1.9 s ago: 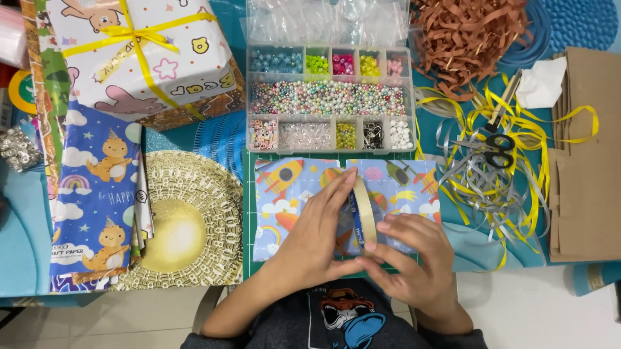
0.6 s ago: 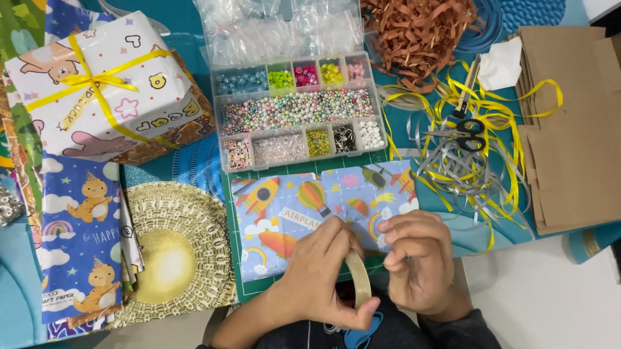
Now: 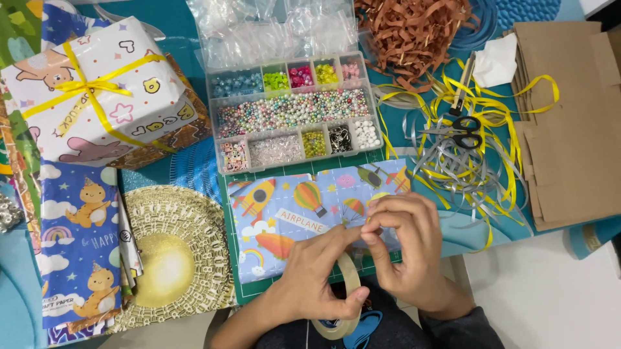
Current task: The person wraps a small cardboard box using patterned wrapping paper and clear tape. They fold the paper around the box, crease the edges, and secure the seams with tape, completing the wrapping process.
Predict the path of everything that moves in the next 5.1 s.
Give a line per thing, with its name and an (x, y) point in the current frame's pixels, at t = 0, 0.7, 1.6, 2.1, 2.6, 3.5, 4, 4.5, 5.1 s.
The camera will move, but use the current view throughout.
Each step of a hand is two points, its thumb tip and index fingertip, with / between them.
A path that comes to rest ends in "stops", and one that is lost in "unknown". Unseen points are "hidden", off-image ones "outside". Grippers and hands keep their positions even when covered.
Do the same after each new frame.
roll of clear tape: (338, 296) (340, 288) (331, 292) (331, 294) (329, 287) (344, 280) (476, 127) (461, 138) (461, 138)
black-handled scissors: (456, 133) (457, 135) (411, 258) (396, 258) (408, 259) (447, 165) stops
blue airplane-print wrapping paper: (322, 215) (322, 215) (322, 215) (322, 215) (322, 215) (322, 215) (328, 224) (329, 220) (329, 226)
left hand: (368, 287)/(368, 230) (352, 275)/(365, 226) (359, 279)/(368, 227) (359, 278)/(368, 225) (356, 278)/(365, 220) (342, 301)/(308, 230) (343, 291)/(345, 276) (324, 276)/(337, 256) (232, 318)/(217, 289)
right hand: (370, 233)/(368, 227) (469, 150)/(460, 124) (445, 304)/(401, 263) (421, 301)/(386, 260) (437, 305)/(401, 263) (374, 314)/(363, 299) (473, 150)/(472, 136) (344, 177)/(331, 156) (353, 222)/(360, 210)

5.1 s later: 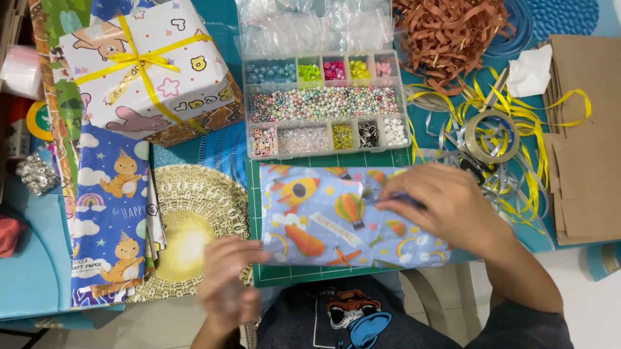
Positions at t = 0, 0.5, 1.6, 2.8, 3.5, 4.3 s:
small brown cardboard box: hidden (353, 236) (350, 240) (366, 241) (366, 244) hidden
left hand: (253, 293)/(242, 263) (324, 244)/(335, 179) (347, 231)/(352, 192) (338, 245)/(341, 220) (339, 249)/(343, 215) (315, 252)/(331, 188)
right hand: (377, 212)/(385, 200) (410, 339)/(389, 326) (365, 238)/(353, 230) (424, 340)/(391, 299) outside/(378, 342) (364, 200)/(367, 194)

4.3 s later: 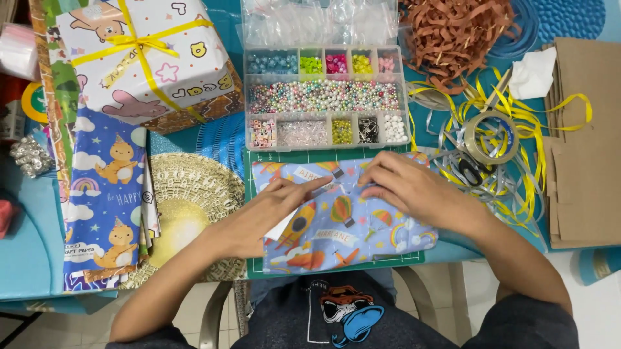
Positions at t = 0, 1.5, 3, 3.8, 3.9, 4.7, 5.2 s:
blue airplane-print wrapping paper: (345, 215) (348, 211) (349, 216) (350, 215) (349, 215) (351, 217) (348, 228)
left hand: (311, 242)/(330, 179) (347, 260)/(342, 202) (334, 271)/(374, 193) (335, 273)/(360, 167) (334, 273)/(358, 173) (336, 274)/(362, 183) (316, 275)/(362, 189)
right hand: (363, 192)/(366, 187) (365, 174)/(368, 176) (381, 195)/(378, 185) (374, 228)/(378, 222) (387, 208)/(391, 205) (380, 175)/(387, 167) (385, 180)/(390, 172)

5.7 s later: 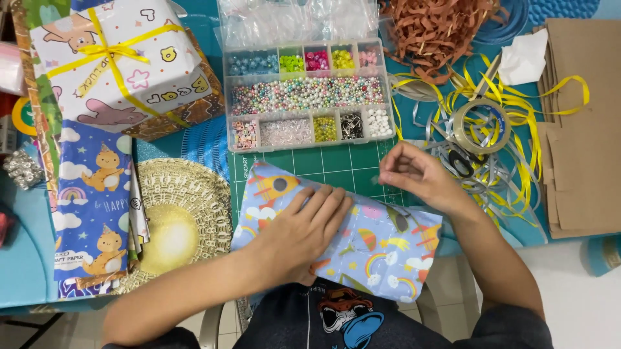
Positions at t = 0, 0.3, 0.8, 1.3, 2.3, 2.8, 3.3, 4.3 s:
blue airplane-print wrapping paper: (340, 233) (341, 210) (340, 204) (340, 199) (340, 199) (340, 199) (340, 198) (310, 210)
piece of clear tape: (376, 180) (395, 173) (359, 186) (353, 185) (350, 188) (350, 187) hidden hidden
left hand: (309, 279)/(348, 198) (323, 224)/(345, 197) (321, 227)/(349, 200) (324, 230)/(346, 202) (324, 230)/(349, 201) (325, 232)/(349, 203) (324, 229)/(361, 219) (379, 273)/(369, 197)
right hand: (383, 178)/(389, 171) (405, 171)/(412, 163) (360, 189)/(364, 184) (354, 189)/(359, 184) (351, 194)/(357, 186) (350, 190)/(354, 182) (349, 197)/(338, 163) (393, 192)/(417, 160)

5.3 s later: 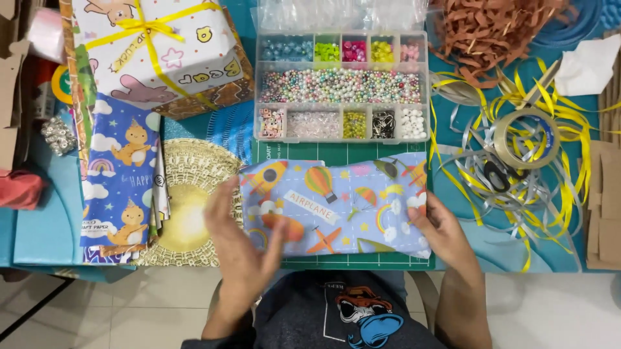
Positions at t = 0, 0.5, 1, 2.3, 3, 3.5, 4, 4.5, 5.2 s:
blue airplane-print wrapping paper: (335, 207) (334, 202) (327, 203) (317, 207) (311, 206) (315, 208) (309, 210) (312, 208) (308, 202)
left hand: (280, 219)/(232, 184) (258, 210)/(262, 189) (250, 200)/(261, 188) (377, 259)/(390, 201) (371, 237)/(376, 230) (372, 236)/(373, 236) (379, 244)/(374, 234) (378, 235)/(373, 230) (384, 247)/(369, 239)
right hand: (412, 212)/(405, 190) (409, 213)/(414, 191) (405, 210)/(402, 188) (388, 202)/(400, 181) (377, 255)/(385, 245) (416, 234)/(412, 228) (382, 168)/(383, 162) (400, 225)/(397, 215) (384, 246)/(379, 246)

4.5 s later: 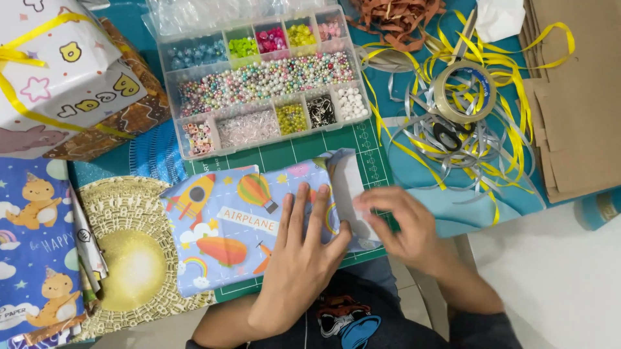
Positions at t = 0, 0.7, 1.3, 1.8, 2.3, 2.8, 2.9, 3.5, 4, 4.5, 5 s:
blue airplane-print wrapping paper: (266, 223) (262, 217) (262, 218) (260, 218) (257, 215) (255, 215) stops
left hand: (344, 232)/(338, 228) (354, 244)/(336, 240) (347, 238)/(339, 217) (342, 234)/(338, 204) (332, 233)/(329, 201) (325, 239)/(327, 200) (325, 239)/(327, 200) (331, 234)/(327, 200) stops
right hand: (365, 215)/(360, 205) (356, 241)/(351, 242) (358, 222)/(360, 225) (345, 210)/(340, 212) (343, 239)/(347, 237) (348, 232)/(355, 219) (353, 227)/(357, 220) (335, 206)/(347, 203) (317, 279)/(322, 230) (314, 301)/(326, 234) (339, 247)/(340, 180)

